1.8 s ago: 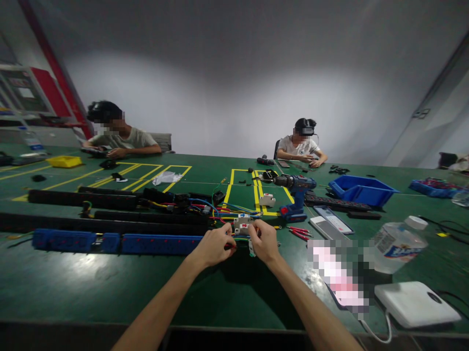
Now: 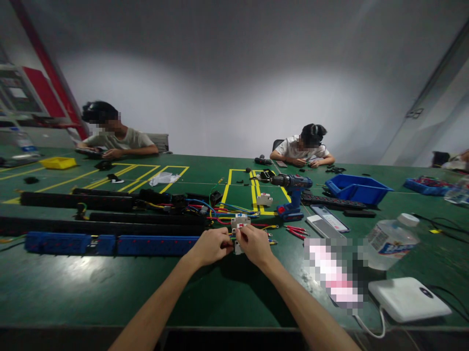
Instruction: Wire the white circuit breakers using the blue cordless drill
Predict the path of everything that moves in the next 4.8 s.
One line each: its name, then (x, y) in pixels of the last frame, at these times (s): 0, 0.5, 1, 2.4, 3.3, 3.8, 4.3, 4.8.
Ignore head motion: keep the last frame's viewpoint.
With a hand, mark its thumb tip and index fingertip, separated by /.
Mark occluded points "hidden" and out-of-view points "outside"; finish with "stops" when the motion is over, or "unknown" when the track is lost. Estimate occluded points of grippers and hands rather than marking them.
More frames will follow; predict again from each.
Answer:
right hand: (238, 230)/(241, 238) (235, 232)/(239, 240) (235, 231)/(237, 238) (245, 228)/(242, 216) (244, 224)/(244, 216) (250, 222)/(248, 215) (251, 221)/(249, 213) (244, 224)/(246, 213)

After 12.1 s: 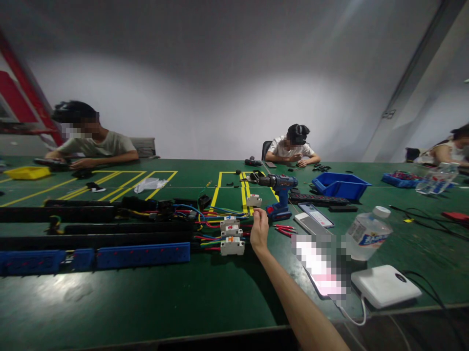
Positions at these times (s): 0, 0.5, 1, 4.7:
blue cordless drill: (282, 190) (282, 190) (282, 190) (244, 186)
right hand: (258, 212)/(254, 210) (258, 212)/(254, 210) (277, 202)/(281, 197) (249, 178)/(247, 172)

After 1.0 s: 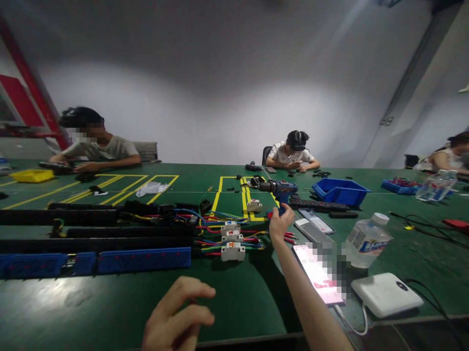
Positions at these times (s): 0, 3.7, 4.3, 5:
blue cordless drill: (283, 195) (246, 191) (242, 192) (241, 193)
right hand: (277, 207)/(282, 202) (250, 183)/(248, 177) (246, 186)/(242, 179) (245, 186)/(241, 181)

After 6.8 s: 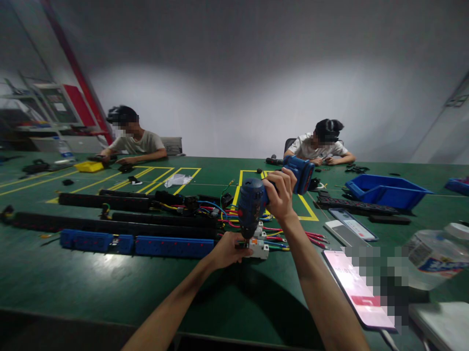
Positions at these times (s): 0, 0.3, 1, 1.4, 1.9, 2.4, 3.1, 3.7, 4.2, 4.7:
left hand: (255, 251)/(254, 249) (255, 252)/(254, 249) (256, 252)/(254, 242) (257, 247)/(255, 236) stops

